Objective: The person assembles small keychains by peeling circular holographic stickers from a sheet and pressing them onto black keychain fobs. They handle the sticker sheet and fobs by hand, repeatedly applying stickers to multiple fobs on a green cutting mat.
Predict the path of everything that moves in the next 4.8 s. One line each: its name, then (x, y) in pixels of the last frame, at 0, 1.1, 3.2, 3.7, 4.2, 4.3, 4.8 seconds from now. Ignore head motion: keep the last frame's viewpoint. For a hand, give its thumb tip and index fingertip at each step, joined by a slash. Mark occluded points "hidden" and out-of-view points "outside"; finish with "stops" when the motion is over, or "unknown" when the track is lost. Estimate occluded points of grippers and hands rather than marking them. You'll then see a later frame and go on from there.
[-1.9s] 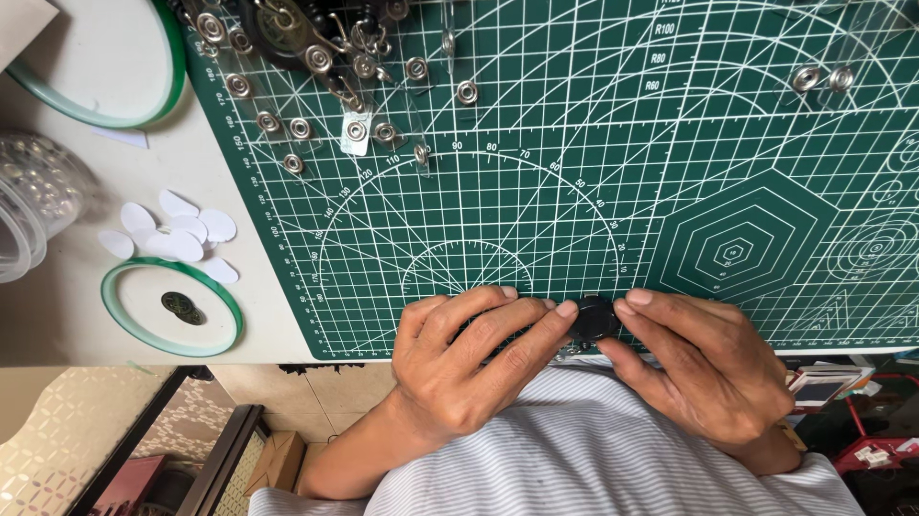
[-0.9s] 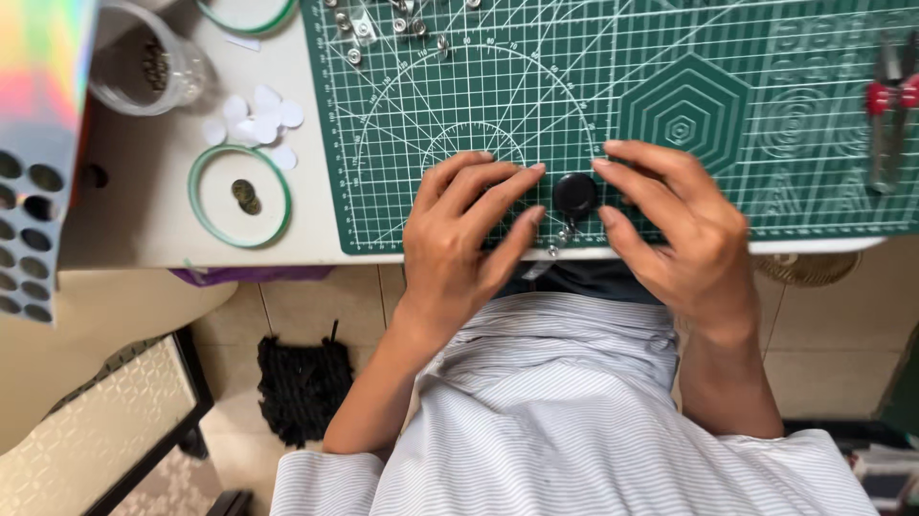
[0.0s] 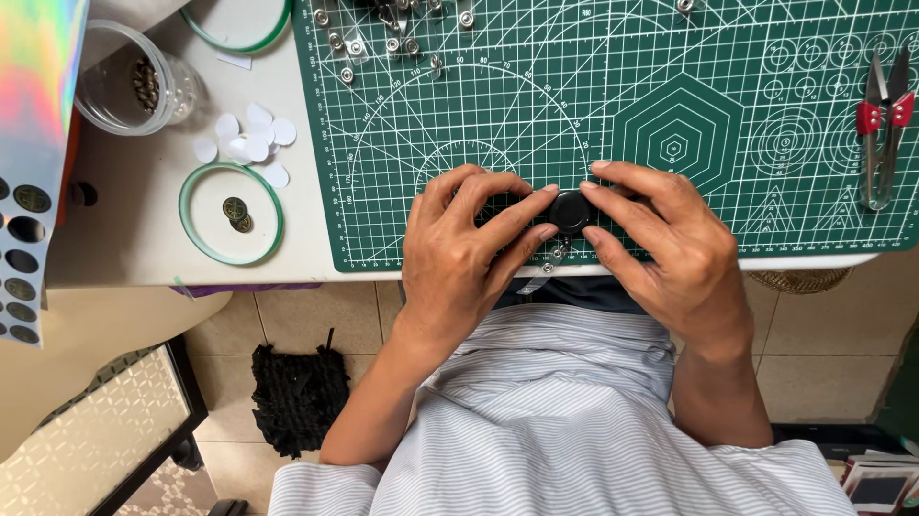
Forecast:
holographic sheet of round stickers: (29, 151) (29, 151) outside outside outside outside outside
left hand: (552, 229)/(550, 191) (555, 235)/(539, 180) (89, 247)/(92, 226) (84, 259)/(86, 246) (73, 266)/(83, 247) (87, 256)/(97, 230) (101, 216)/(113, 172)
right hand: (584, 228)/(587, 186) (601, 221)/(616, 183) unknown

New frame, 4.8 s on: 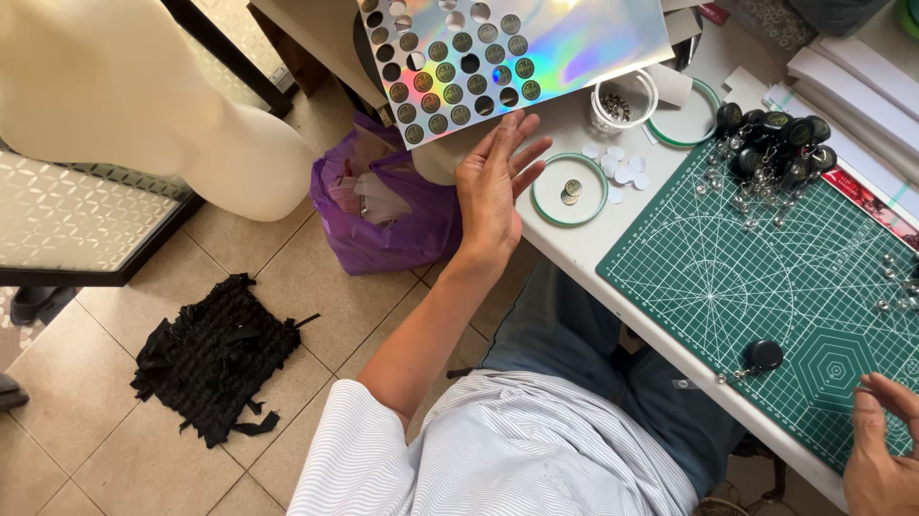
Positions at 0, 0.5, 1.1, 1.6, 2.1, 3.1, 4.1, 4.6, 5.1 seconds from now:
holographic sheet of round stickers: (517, 40) (506, 31) (509, 34) (509, 28) (500, 40) (478, 11) (517, 41) (662, 240) (743, 304)
left hand: (507, 125)/(520, 112) (467, 120)/(474, 109) (434, 124)/(439, 130) (429, 109)/(429, 112) (423, 125)/(426, 125) (407, 51)/(430, 56) (409, 43)/(447, 49) (505, 116)/(566, 115) (651, 182)/(690, 187)
right hand: (863, 397)/(870, 390) (863, 397)/(872, 387) (880, 409)/(872, 398) (898, 399)/(880, 386) (889, 395)/(873, 377) (888, 380)/(875, 365) (848, 355)/(843, 338) (829, 394)/(823, 372) (860, 362)/(842, 293)

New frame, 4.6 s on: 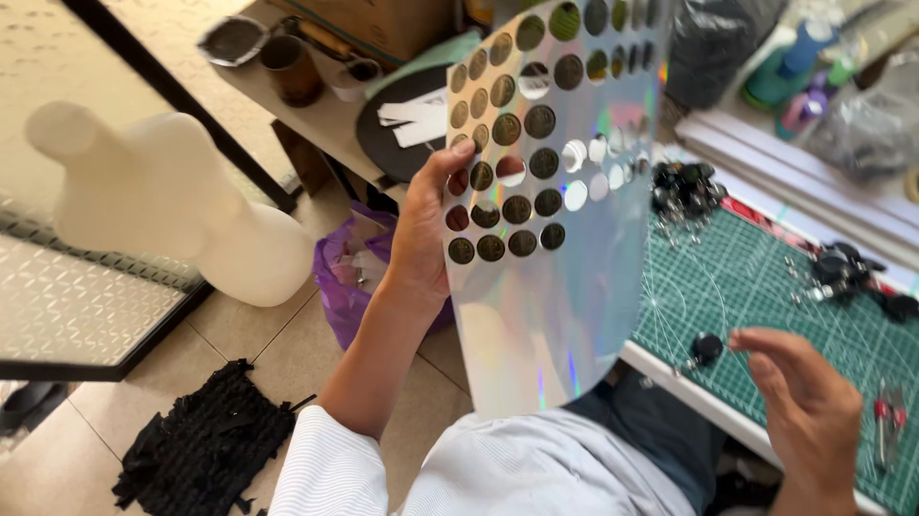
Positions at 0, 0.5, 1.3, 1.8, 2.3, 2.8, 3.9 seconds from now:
holographic sheet of round stickers: (557, 201) (643, 272) (701, 272) (700, 277) (697, 282) (700, 287) (696, 291)
left hand: (459, 150)/(500, 150) (565, 190)/(597, 196) (633, 266)/(645, 262) (640, 283)/(647, 280) (640, 295)/(642, 273) (594, 229)/(631, 258) (583, 235)/(590, 265)
right hand: (752, 357)/(745, 342) (757, 318)/(742, 277) (782, 339)/(800, 306) (778, 339)/(798, 305) (770, 337)/(785, 303) (776, 335)/(795, 301) (783, 348)/(806, 314)

